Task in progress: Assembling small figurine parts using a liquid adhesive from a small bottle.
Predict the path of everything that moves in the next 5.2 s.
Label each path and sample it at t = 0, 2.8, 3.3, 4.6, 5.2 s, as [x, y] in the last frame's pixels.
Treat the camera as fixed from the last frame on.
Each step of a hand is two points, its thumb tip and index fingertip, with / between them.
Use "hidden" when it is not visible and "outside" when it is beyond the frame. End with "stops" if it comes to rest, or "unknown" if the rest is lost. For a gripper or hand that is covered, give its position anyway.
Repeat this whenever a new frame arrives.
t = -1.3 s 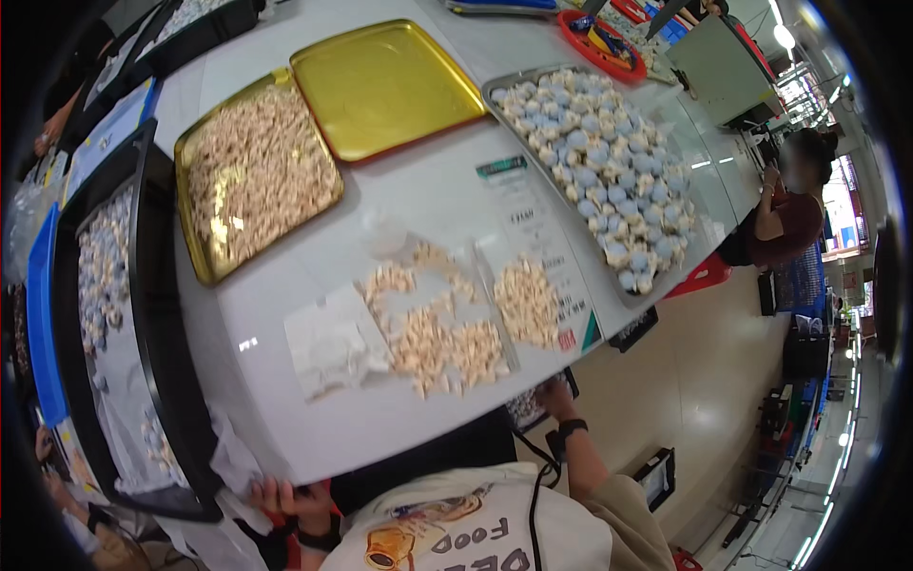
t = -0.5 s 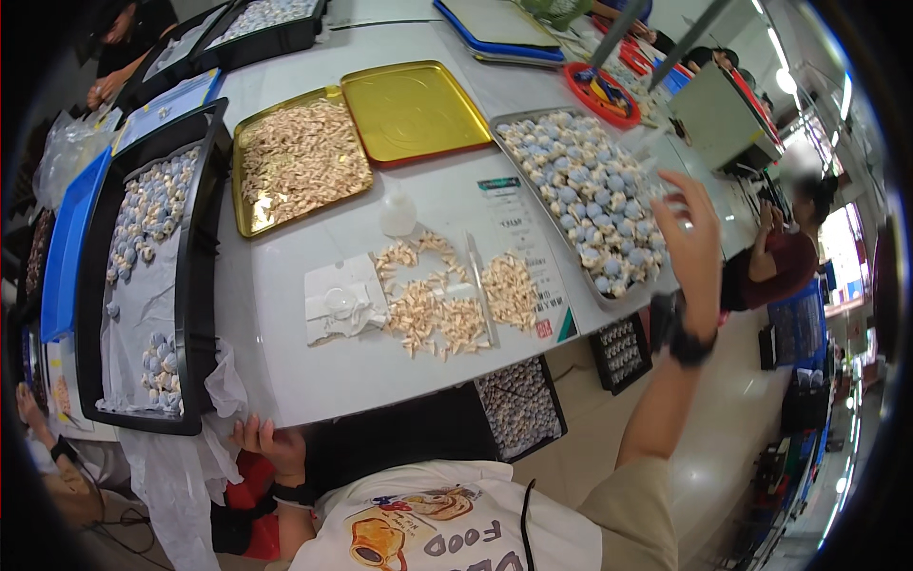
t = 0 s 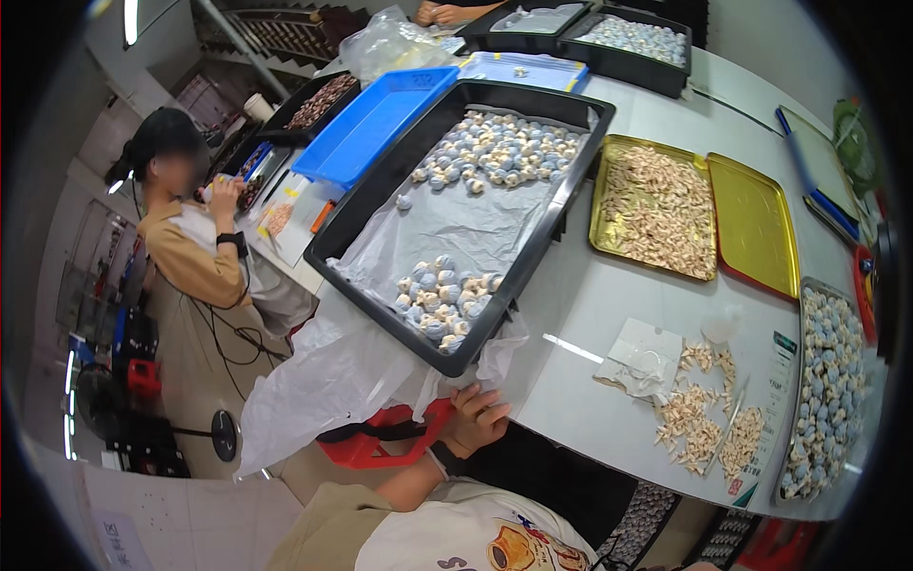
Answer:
blue and cream figurine: hidden [397, 277] [590, 437] [613, 433] [619, 438]
small cream figurine limb: hidden [734, 445] [764, 437] [749, 462] [655, 359]
left hand: [501, 409]/[506, 409] [413, 284]/[412, 277] [600, 458]/[610, 442] [604, 451]/[626, 427] [609, 467]/[632, 451]
right hand: outside [739, 449]/[743, 445] [764, 446]/[767, 445] [748, 467]/[758, 459] [666, 359]/[673, 353]

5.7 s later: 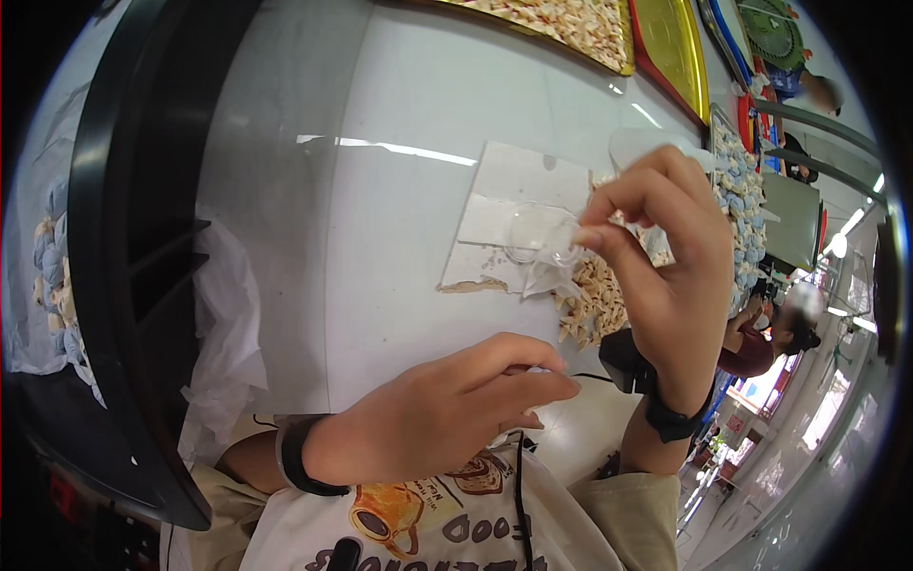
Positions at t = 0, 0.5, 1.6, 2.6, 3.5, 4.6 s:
blue and cream figurine: [536, 375] [538, 406] [530, 388] [507, 367] [518, 385] [528, 376]
small cream figurine limb: [578, 234] [594, 240] [550, 397] [521, 369] hidden hidden
left hand: [525, 420]/[573, 394] [534, 430]/[571, 389] [523, 420]/[549, 367] [518, 403]/[532, 347] [517, 407]/[543, 369] [534, 411]/[549, 373]
right hand: [590, 236]/[612, 221] [608, 255]/[633, 245] [541, 401]/[570, 388] [602, 316]/[608, 289] [648, 314]/[658, 298] [679, 321]/[697, 312]

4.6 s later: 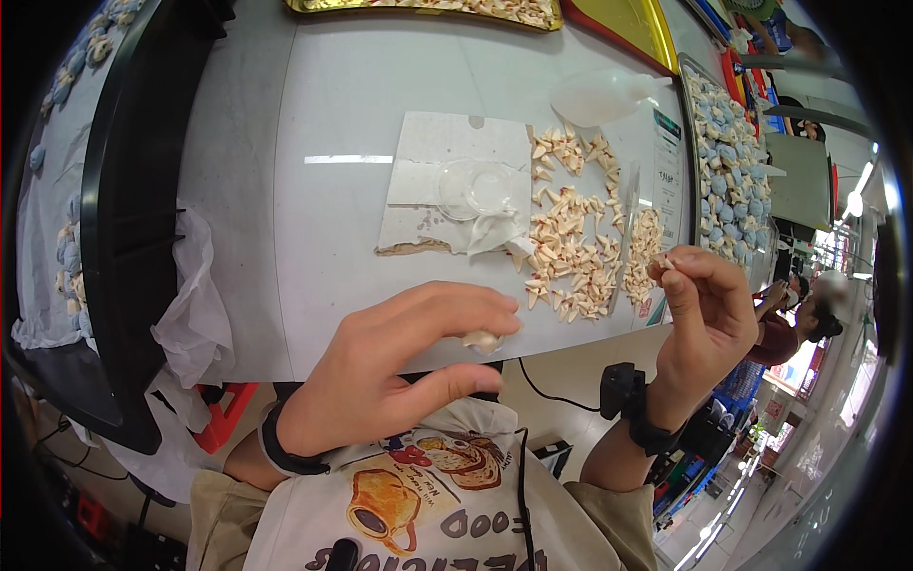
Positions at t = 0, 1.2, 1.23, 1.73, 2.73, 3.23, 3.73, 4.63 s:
blue and cream figurine: [482, 340] [486, 343] [486, 344] [473, 336] [476, 336] [721, 281] hidden hidden
small cream figurine limb: [666, 264] [494, 181] [501, 184] [521, 345] [500, 345] hidden hidden hidden
left hand: [494, 379]/[504, 335] [487, 374]/[502, 318] [486, 375]/[501, 316] [477, 381]/[488, 301] [477, 375]/[467, 257] [457, 351]/[468, 317] [453, 330]/[462, 321] [466, 331]/[475, 318]
right hand: [663, 272]/[683, 259] [524, 200]/[525, 186] [533, 205]/[537, 190] [518, 355]/[538, 332] [494, 387]/[516, 328] [707, 293]/[727, 257] [752, 217]/[755, 195] [742, 328]/[747, 307]

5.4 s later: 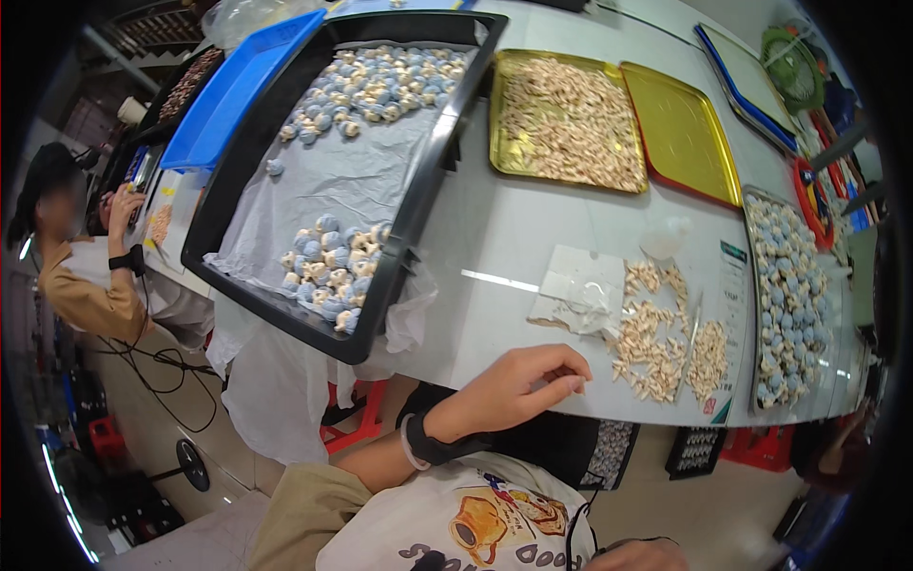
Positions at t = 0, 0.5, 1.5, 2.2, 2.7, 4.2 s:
left hand: [575, 385]/[583, 378] [567, 382]/[574, 377] [559, 372]/[565, 367] stops

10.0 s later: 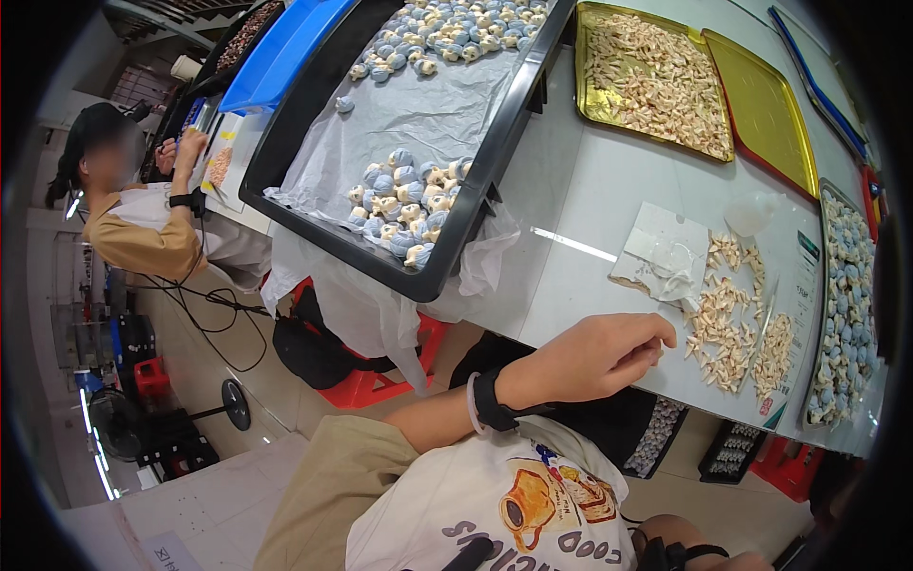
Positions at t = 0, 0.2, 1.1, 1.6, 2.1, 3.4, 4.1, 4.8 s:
left hand: [649, 360]/[665, 345] [647, 361]/[663, 347] [650, 369]/[663, 360] [639, 371]/[655, 366] [644, 369]/[658, 365] [627, 355]/[645, 356] [662, 500]/[698, 500] [588, 485]/[608, 470]

